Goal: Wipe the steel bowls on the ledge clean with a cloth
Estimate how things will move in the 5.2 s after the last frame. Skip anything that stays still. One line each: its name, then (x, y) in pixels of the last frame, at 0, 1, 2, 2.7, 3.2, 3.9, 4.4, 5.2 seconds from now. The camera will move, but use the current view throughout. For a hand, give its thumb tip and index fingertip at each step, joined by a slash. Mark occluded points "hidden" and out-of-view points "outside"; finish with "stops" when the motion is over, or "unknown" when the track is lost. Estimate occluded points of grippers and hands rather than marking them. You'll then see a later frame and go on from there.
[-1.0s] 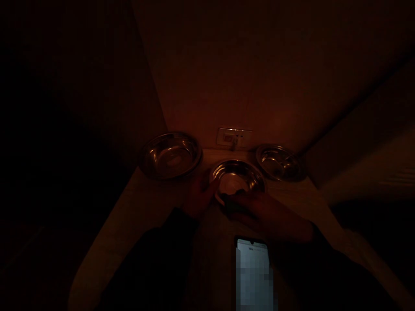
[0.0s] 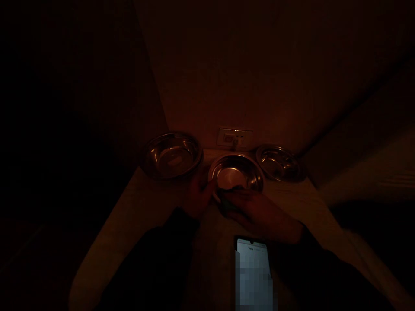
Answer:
round steel bowl: (235, 177) hidden (234, 189) (238, 183) (242, 191) (236, 192) (239, 184) (236, 185)
dark green cloth: (228, 201) (228, 203) (232, 212) (227, 207) (229, 198) (222, 213) (229, 207) (226, 208)
right hand: (226, 213)/(217, 199) (228, 210)/(224, 203) (233, 223)/(225, 216) (224, 216)/(217, 197) (226, 204)/(218, 197) (224, 225)/(217, 213) (229, 213)/(225, 205) (226, 217)/(220, 203)

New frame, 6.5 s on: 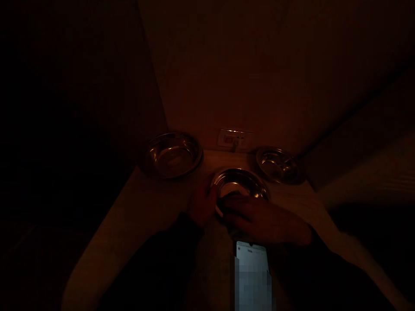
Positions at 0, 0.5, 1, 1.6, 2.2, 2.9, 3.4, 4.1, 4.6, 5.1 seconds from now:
dark green cloth: (229, 210) (226, 211) (235, 218) (220, 214) (221, 215) (229, 196) (235, 222) (238, 223) (230, 209) (233, 216)
right hand: (227, 217)/(219, 212) (219, 230)/(214, 208) (231, 237)/(225, 217) (223, 224)/(216, 213) (225, 229)/(217, 217) (224, 207)/(225, 193) (237, 233)/(228, 226) (243, 237)/(231, 225) (229, 219)/(225, 211) (234, 227)/(228, 219)

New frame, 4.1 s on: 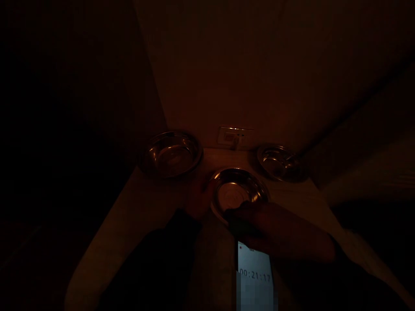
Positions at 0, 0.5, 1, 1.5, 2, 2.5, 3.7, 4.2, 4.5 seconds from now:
round steel bowl: (239, 196) (241, 187) (238, 191) (242, 189) (240, 185) stops
dark green cloth: (239, 222) (230, 207) (233, 215) (227, 202) (231, 212) (227, 209) (226, 196) (232, 206) (224, 201)
left hand: (216, 177)/(219, 172) (222, 181)/(221, 169) (216, 180)/(215, 167) (218, 182)/(218, 168) (216, 181)/(215, 166) (216, 180)/(215, 165) (218, 181)/(217, 164) (217, 178)/(214, 163) (215, 174)/(211, 161)
right hand: (244, 236)/(231, 224) (229, 218)/(226, 209) (234, 226)/(229, 218) (222, 214)/(217, 190) (233, 223)/(228, 210) (225, 224)/(222, 198) (220, 214)/(215, 185) (232, 219)/(228, 204) (225, 217)/(218, 196)

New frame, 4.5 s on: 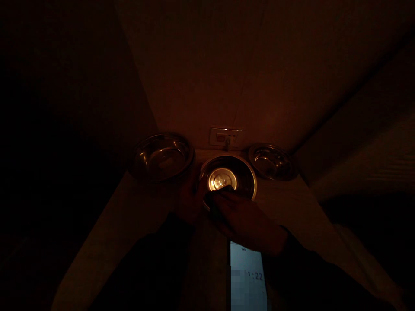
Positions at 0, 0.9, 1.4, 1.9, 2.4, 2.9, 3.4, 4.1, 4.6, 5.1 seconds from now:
dark green cloth: (215, 204) (222, 206) (214, 207) (219, 211) (219, 210) (219, 214) (212, 211) (213, 207) (214, 203) (213, 207)
left hand: (205, 177)/(202, 163) (202, 179)/(204, 168) (201, 178)/(204, 169) (203, 178)/(206, 171) (201, 178)/(201, 168) stops
right hand: (216, 220)/(209, 199) (220, 219)/(218, 207) (213, 223)/(209, 204) (215, 219)/(217, 210) (224, 224)/(212, 210) (220, 225)/(211, 208) (214, 226)/(205, 203) (213, 220)/(207, 201) (211, 221)/(206, 196) (211, 222)/(207, 200)

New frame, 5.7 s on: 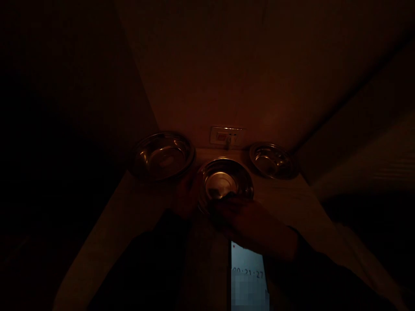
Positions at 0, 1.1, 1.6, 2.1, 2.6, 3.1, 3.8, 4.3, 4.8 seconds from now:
round steel bowl: (224, 187) (228, 189) (231, 193) (235, 185) (234, 188) stops
dark green cloth: (219, 213) (218, 213) (227, 221) (220, 202) (226, 213) (227, 218) (221, 212) (220, 208) (233, 216)
left hand: (201, 171)/(203, 166) (207, 175)/(211, 169) (211, 176)/(212, 170) (212, 180)/(213, 172) (209, 179)/(203, 168) (209, 177)/(208, 170) (212, 181)/(206, 168) (214, 183)/(212, 173) (209, 181)/(204, 170)
right hand: (221, 224)/(213, 211) (215, 220)/(212, 209) (227, 229)/(219, 221) (216, 208)/(216, 196) (226, 219)/(224, 216) (227, 224)/(220, 217) (224, 220)/(219, 213) (218, 217)/(212, 205) (239, 230)/(227, 222)

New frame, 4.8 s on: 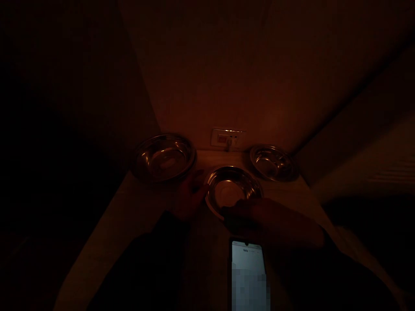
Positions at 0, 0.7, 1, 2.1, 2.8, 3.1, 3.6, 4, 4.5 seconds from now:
round steel bowl: (233, 193) (233, 199) (232, 199) (231, 201) (232, 201) (232, 203) (234, 201) stops
dark green cloth: (233, 218) (252, 183) (236, 188) (220, 198) (222, 195) (222, 213) (229, 194) (225, 208) (216, 175)
left hand: (209, 183)/(204, 172) (211, 183)/(212, 179) (206, 187)/(209, 179) (201, 183)/(208, 180) (201, 182)/(209, 178) (201, 182)/(209, 179) (204, 181)/(212, 178) stops
right hand: (238, 232)/(227, 224) (259, 174)/(248, 165) (238, 187)/(231, 179) (222, 198)/(217, 193) (227, 193)/(219, 190) (227, 214)/(218, 212) (230, 192)/(225, 186) (228, 210)/(217, 205) (218, 179)/(210, 169)

